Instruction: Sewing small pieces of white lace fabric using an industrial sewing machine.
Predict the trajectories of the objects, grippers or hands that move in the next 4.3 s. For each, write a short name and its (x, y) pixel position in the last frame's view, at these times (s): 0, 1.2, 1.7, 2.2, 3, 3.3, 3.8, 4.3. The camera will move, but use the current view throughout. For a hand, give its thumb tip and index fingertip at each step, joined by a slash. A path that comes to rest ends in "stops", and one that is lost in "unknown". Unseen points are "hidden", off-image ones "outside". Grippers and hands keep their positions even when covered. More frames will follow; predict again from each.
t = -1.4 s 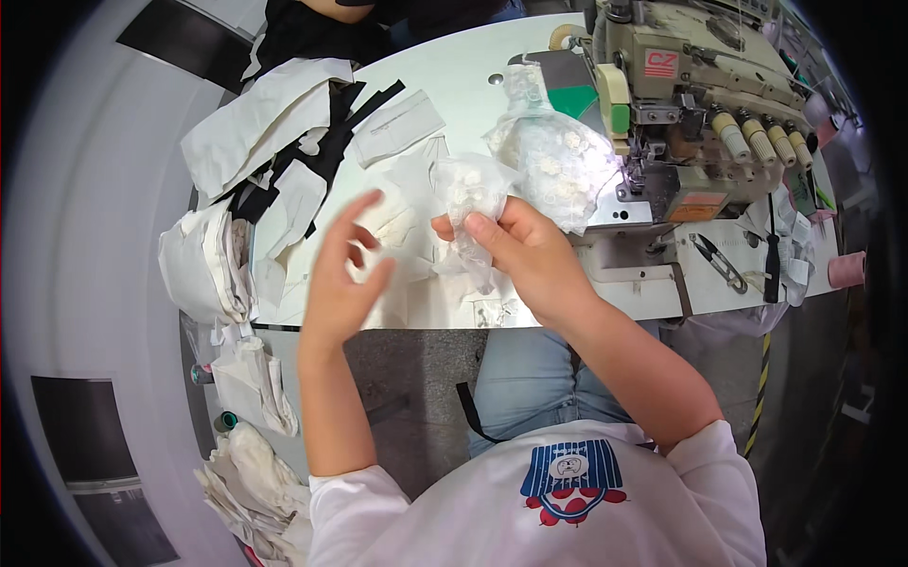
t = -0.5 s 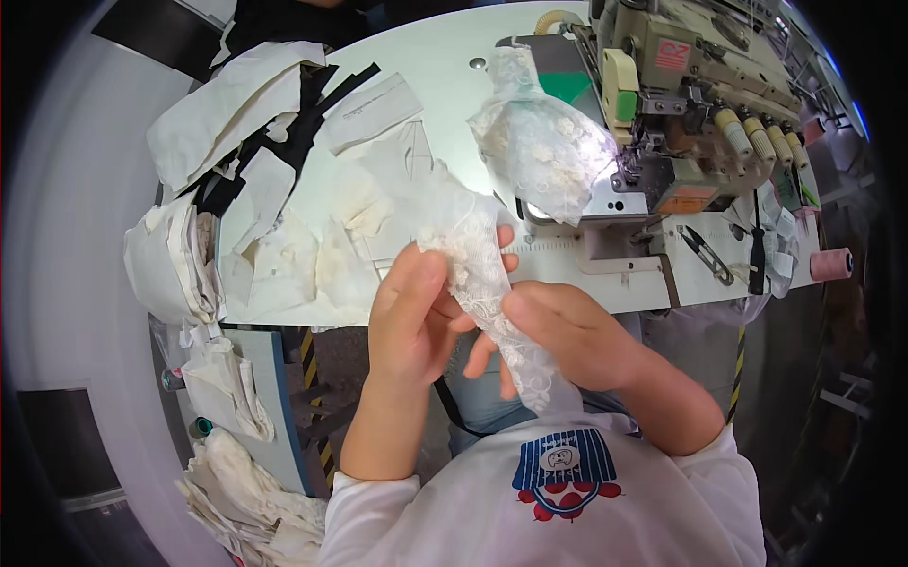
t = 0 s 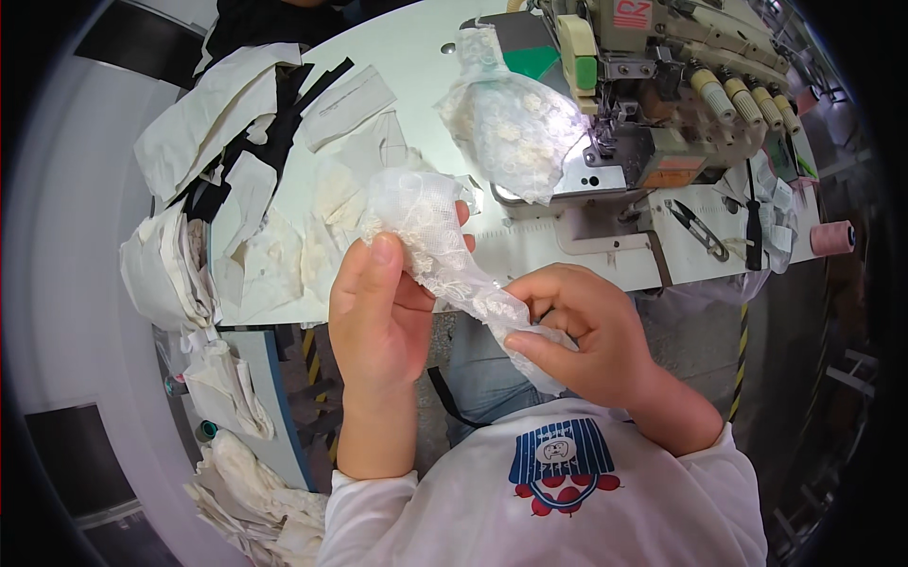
white lace piece with leaf embroidery: (451, 262) (544, 308) (564, 290) (581, 288) (524, 351) (523, 327) (553, 305) (559, 323)
left hand: (369, 245)/(419, 202) (526, 371)/(532, 343) (534, 374)/(534, 366) (532, 404)/(496, 383) (357, 352)/(467, 296) (361, 320)/(464, 266) (483, 340)/(480, 265) (490, 267)/(499, 259)
right hand: (512, 344)/(501, 300) (638, 230)/(476, 240) (647, 223)/(508, 193) (648, 193)/(524, 152) (573, 318)/(568, 260) (517, 380)/(552, 277) (591, 278)/(546, 290) (590, 245)/(540, 290)

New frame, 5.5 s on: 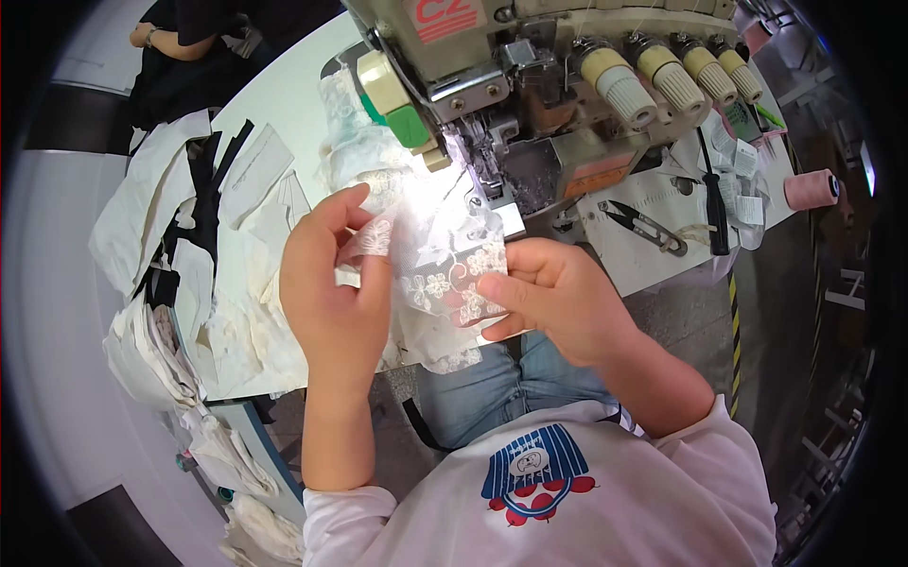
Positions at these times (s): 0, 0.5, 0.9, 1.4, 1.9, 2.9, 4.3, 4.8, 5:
white lace piece with leaf embroidery: (437, 266) (477, 239) (485, 232) (487, 222) (483, 230) (445, 235) stops
white lace piece with flower clusters: (234, 344) (234, 344) (234, 344) (234, 344) (234, 344) (234, 344) (222, 336) (286, 355) (346, 345)
left hand: (378, 240)/(362, 197) (478, 296)/(478, 232) (487, 293)/(482, 222) (488, 284)/(479, 216) (481, 284)/(472, 217) (306, 310)/(295, 294) (187, 358)/(189, 351) (207, 386)/(214, 343) (249, 383)/(279, 361)
right hand: (481, 276)/(461, 278) (521, 277)/(533, 243) (521, 246)/(537, 181) (511, 255)/(522, 190) (522, 257)/(535, 193) (535, 310)/(519, 283) (529, 322)/(514, 300) (425, 390)/(401, 360) (399, 387)/(405, 329)

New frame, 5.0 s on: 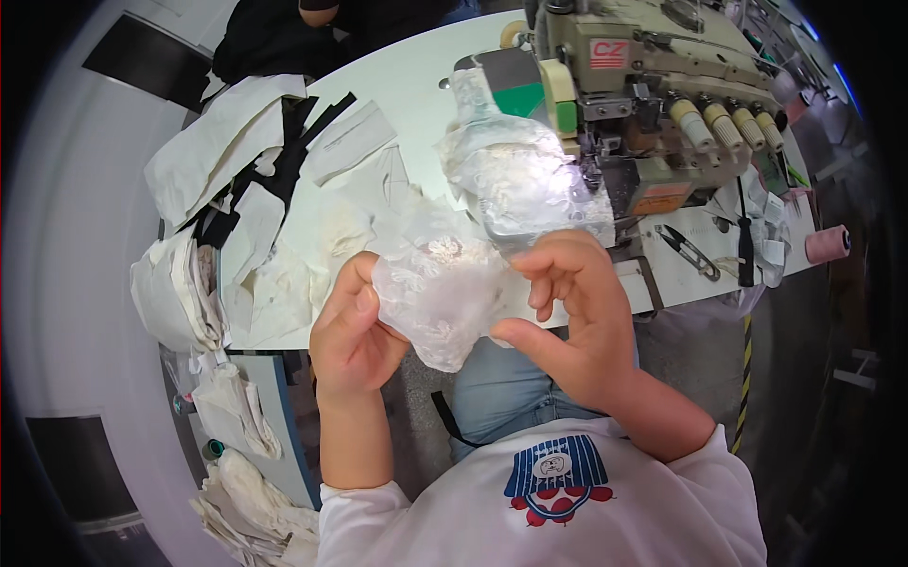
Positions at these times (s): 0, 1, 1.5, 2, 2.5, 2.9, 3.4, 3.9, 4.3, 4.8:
white lace piece with flower clusters: (440, 291) (519, 310) (499, 305) (503, 272) (444, 147) (442, 94) (435, 129) (442, 151) (461, 155) (460, 165)
left hand: (348, 295)/(384, 283) (403, 303)/(469, 265) (470, 348)/(461, 276) (451, 274)/(452, 220) (294, 137)/(317, 87) (254, 170)/(265, 86) (248, 211)/(229, 106) (268, 239)/(261, 157) (299, 221)/(273, 169) (259, 172)/(274, 138)
right hand: (496, 325)/(519, 269) (619, 365)/(550, 311) (574, 306)/(572, 225) (585, 248)/(568, 135) (558, 199)/(533, 165) outside outside outside outside outside/(532, 14)

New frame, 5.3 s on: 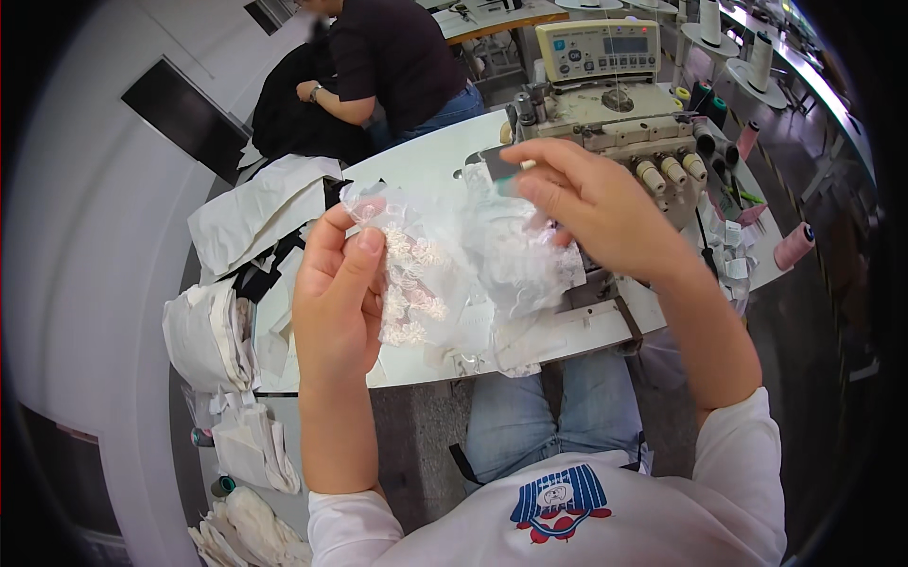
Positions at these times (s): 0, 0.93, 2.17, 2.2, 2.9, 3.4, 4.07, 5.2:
white lace piece with flower clusters: (433, 269) (516, 317) (491, 386) (488, 384) (488, 364) (395, 239) (444, 250) (444, 250)
white lace piece with flowers and curls: (447, 322) (447, 322) (447, 322) (447, 322) (415, 311) (405, 314) (388, 305) (405, 304)
left hand: (374, 218)/(373, 194) (441, 311)/(458, 271) (431, 379)/(434, 355) (425, 372)/(428, 349) (385, 308)/(390, 304) (441, 364)/(434, 343) (377, 325)/(382, 323) (338, 312)/(400, 301)
right hand: (524, 186)/(514, 172) (557, 272)/(503, 275) (539, 383)/(507, 367) (536, 384)/(505, 367) (522, 360)/(498, 347) (424, 219)/(398, 204) (437, 291)/(430, 272) (454, 292)/(416, 273)

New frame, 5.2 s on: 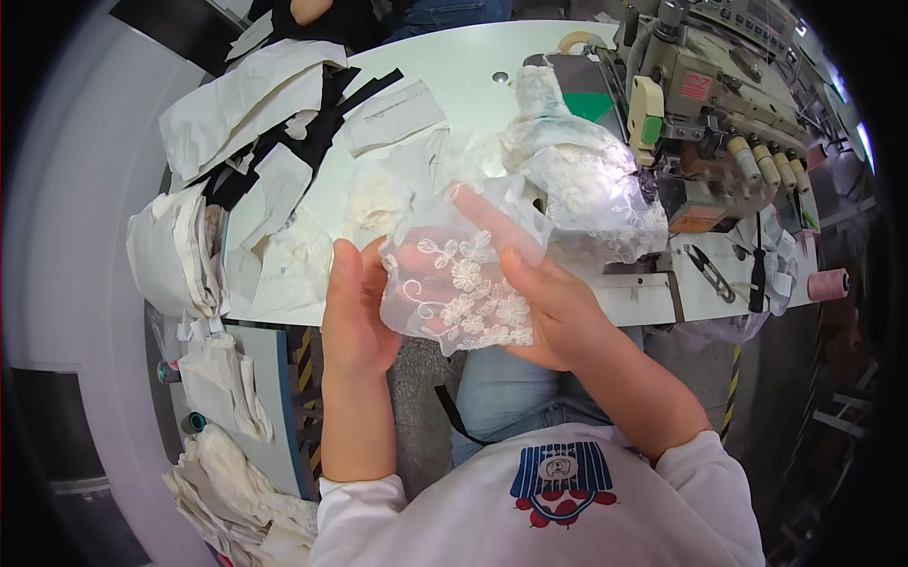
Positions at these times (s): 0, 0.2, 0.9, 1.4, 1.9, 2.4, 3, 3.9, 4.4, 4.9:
white lace piece with flowers and curls: (463, 272) (469, 266) (443, 281) (422, 259) (464, 274) (637, 258) (645, 220) (638, 240) stops
left hand: (327, 245)/(418, 234) (330, 223)/(422, 205) (407, 257)/(374, 182) (391, 268)/(370, 209) (428, 298)/(420, 262) (604, 238)/(599, 214) (613, 205)/(610, 190) (612, 231)/(618, 212) (616, 233)/(615, 212) (610, 255)/(633, 221)
right hand: (513, 242)/(448, 199) (514, 238)/(456, 197) (489, 261)/(444, 247) (447, 221)/(428, 208) (478, 277)/(461, 233) (632, 277)/(636, 212) (632, 262)/(643, 251) (616, 304)/(620, 299) stops

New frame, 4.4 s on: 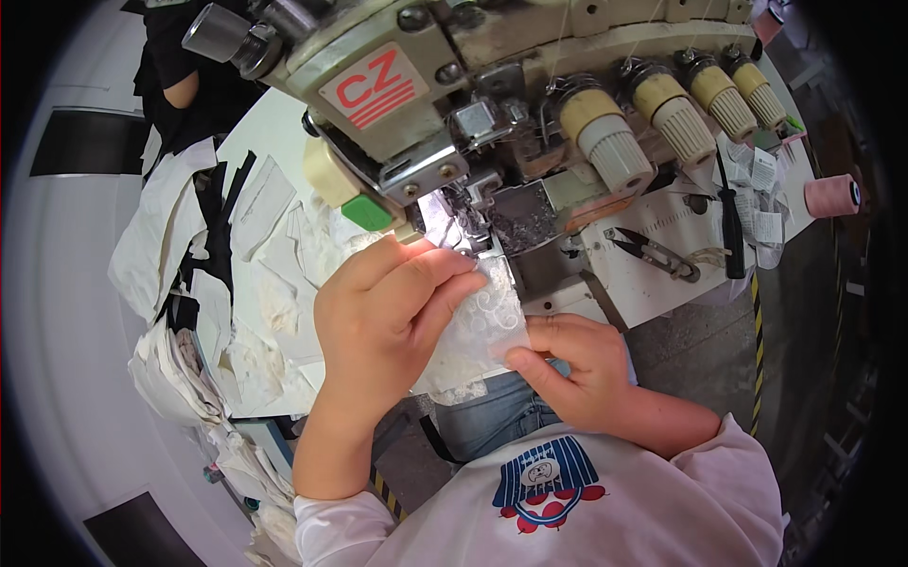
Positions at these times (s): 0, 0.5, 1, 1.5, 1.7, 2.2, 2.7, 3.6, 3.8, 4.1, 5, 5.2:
white lace piece with flowers and curls: (480, 312) (487, 307) (480, 288) (481, 285) (459, 284) (463, 285) (463, 280) (458, 278) (461, 282) (468, 280) (460, 276) (459, 273)
left hand: (473, 284)/(454, 266) (468, 319)/(480, 272) (490, 328)/(479, 261) (493, 325)/(468, 263) (504, 348)/(491, 327) (476, 340)/(486, 325) (477, 332)/(494, 322) (466, 322)/(484, 320) (478, 339)/(484, 325) (493, 329)/(490, 272) (485, 313)/(494, 254) (472, 307)/(490, 260)
right hand: (506, 359)/(508, 345) (509, 356)/(511, 343) (507, 343)/(508, 325) (512, 335)/(508, 311) (513, 350)/(505, 323) (521, 328)/(535, 278) (509, 331)/(509, 320) (536, 338)/(512, 311) (544, 333)/(520, 309) (544, 327)/(524, 312) (542, 318)/(520, 294) (542, 313)/(515, 290)

